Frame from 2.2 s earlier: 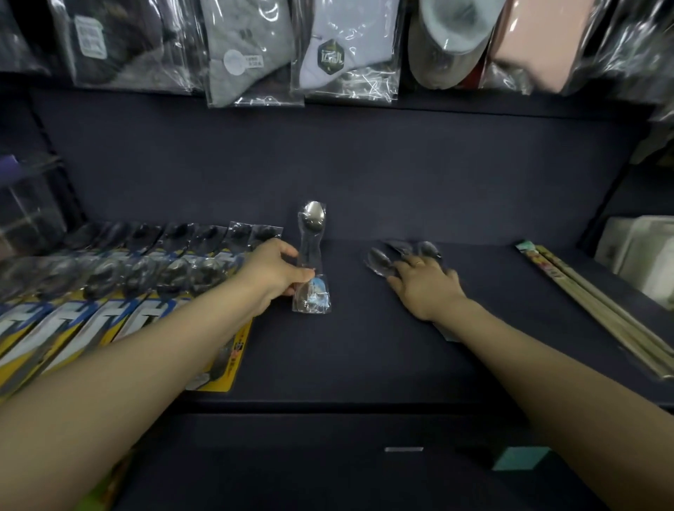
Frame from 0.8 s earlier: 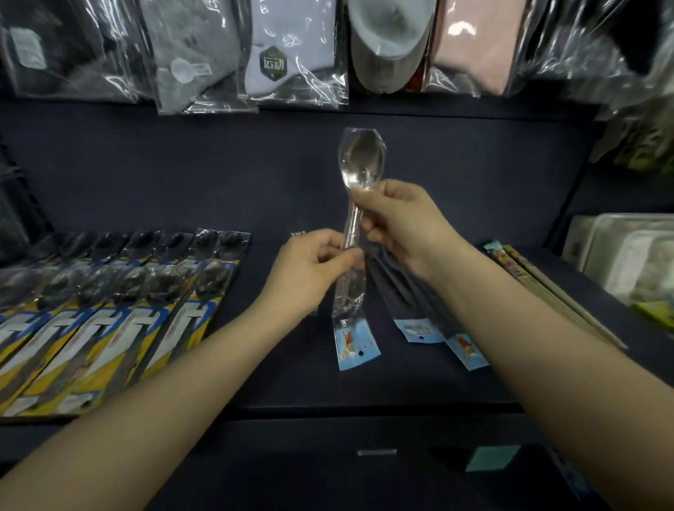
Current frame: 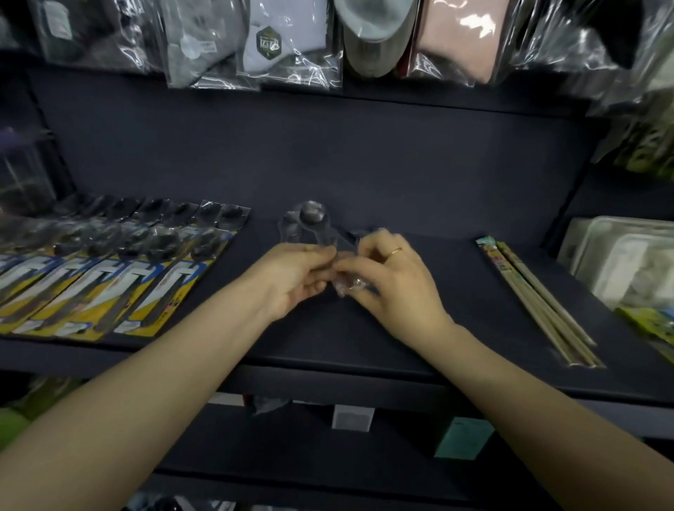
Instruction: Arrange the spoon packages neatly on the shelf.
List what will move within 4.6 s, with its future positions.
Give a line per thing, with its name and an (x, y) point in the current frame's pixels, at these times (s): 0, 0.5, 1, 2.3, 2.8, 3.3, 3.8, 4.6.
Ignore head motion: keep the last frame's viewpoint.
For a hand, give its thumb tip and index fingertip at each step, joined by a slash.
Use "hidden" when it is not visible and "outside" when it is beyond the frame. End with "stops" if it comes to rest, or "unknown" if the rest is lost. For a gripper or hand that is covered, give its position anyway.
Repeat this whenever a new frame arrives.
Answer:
wrapped spoon with blue label: (292, 234) (284, 242) (277, 243) (286, 233) stops
wrapped spoon with blue label: (332, 253) (318, 244) (307, 248) (311, 235) stops
wrapped spoon with blue label: (409, 308) (409, 308) (409, 308) (384, 263) (364, 262) (315, 258) (258, 267) (267, 298)
left hand: (337, 249)/(343, 252) (290, 265)/(295, 255) (284, 281)/(298, 260) (381, 231)/(385, 242) (349, 229)/(364, 224) (318, 243)/(331, 248) (262, 265)/(254, 273) (275, 297)/(266, 281)
right hand: (341, 279)/(340, 266) (322, 262)/(323, 266) (307, 285)/(310, 254) (374, 251)/(387, 241) (380, 297)/(369, 317) (326, 300)/(309, 277) (297, 302)/(265, 306) (247, 327)/(256, 280)

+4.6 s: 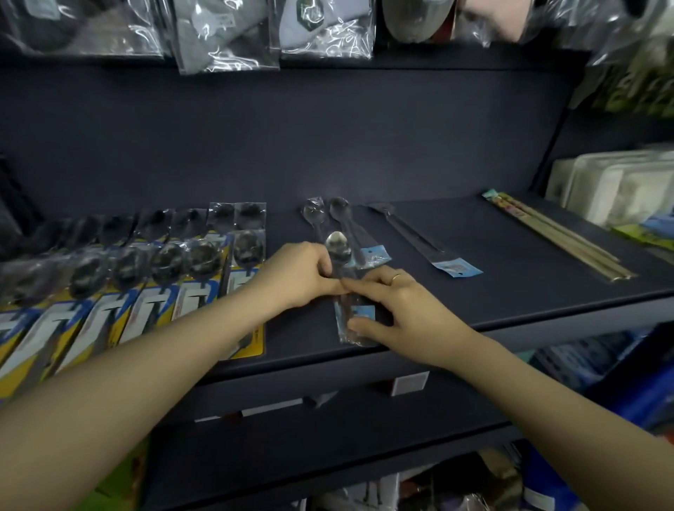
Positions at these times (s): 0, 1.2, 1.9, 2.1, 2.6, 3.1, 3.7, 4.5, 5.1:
wrapped spoon with blue label: (347, 288) (344, 290) (347, 310) (347, 310) (347, 310) (347, 310) (347, 310) (347, 310) (342, 290)
wrapped spoon with blue label: (421, 240) (424, 231) (446, 218) (456, 223) (450, 217) (429, 224) (409, 210) (376, 240) (381, 275)
left hand: (354, 284)/(332, 272) (367, 234)/(368, 230) (448, 216)/(440, 219) (452, 220)/(451, 217) (438, 214)/(438, 216) (420, 221)/(428, 217) (404, 195)/(407, 202) (389, 239)/(386, 245) (368, 296)/(365, 261)
right hand: (346, 319)/(335, 271) (449, 250)/(439, 240) (453, 248)/(457, 251) (450, 254)/(442, 260) (454, 247)/(459, 249) (436, 259)/(439, 259) (421, 245)/(420, 251) (392, 292)/(379, 272) (379, 301)/(390, 295)

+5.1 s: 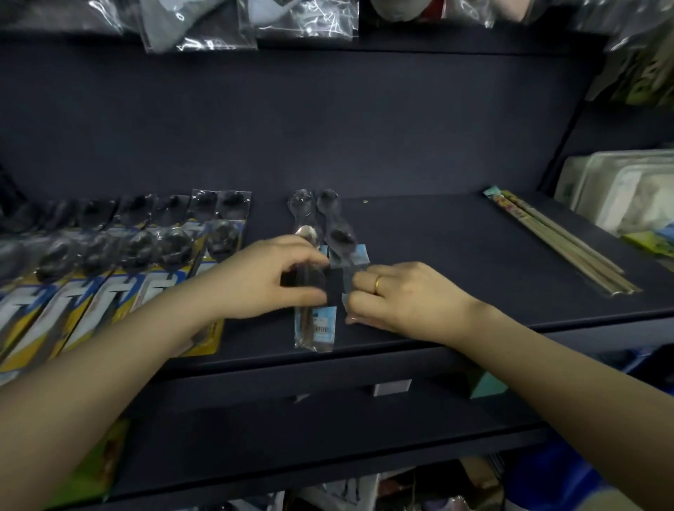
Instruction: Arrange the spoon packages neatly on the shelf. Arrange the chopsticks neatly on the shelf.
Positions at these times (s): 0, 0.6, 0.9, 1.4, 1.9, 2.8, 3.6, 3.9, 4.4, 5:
wrapped spoon with blue label: (311, 289) (318, 283) (321, 283) (321, 273) stops
chopstick pack with green tab: (549, 241) (549, 241) (549, 241) (549, 241) (538, 222) (527, 248) (565, 232) (572, 233) (572, 233) (553, 227)
chopstick pack with green tab: (558, 241) (558, 241) (558, 241) (558, 241) (570, 240) (595, 237) (610, 229) stops
chopstick pack with green tab: (564, 231) (564, 231) (564, 231) (564, 231) (564, 231) (564, 231) (571, 227) (568, 199) (554, 169) (583, 222)
left hand: (333, 298)/(338, 259) (341, 336)/(341, 266) (348, 329)/(341, 263) (472, 257)/(474, 236) (551, 250)/(541, 237) (528, 228)/(499, 211) (573, 258)/(537, 207) (569, 199)/(540, 193) (553, 181)/(556, 192) (550, 260)/(543, 227)
right hand: (348, 303)/(358, 298) (349, 325)/(337, 246) (341, 320)/(334, 244) (540, 249)/(552, 237) (544, 237)/(542, 230) (566, 246)/(570, 239) (578, 241)/(577, 238) (593, 223)/(575, 227) (583, 212)/(582, 201) (575, 246)/(567, 224)

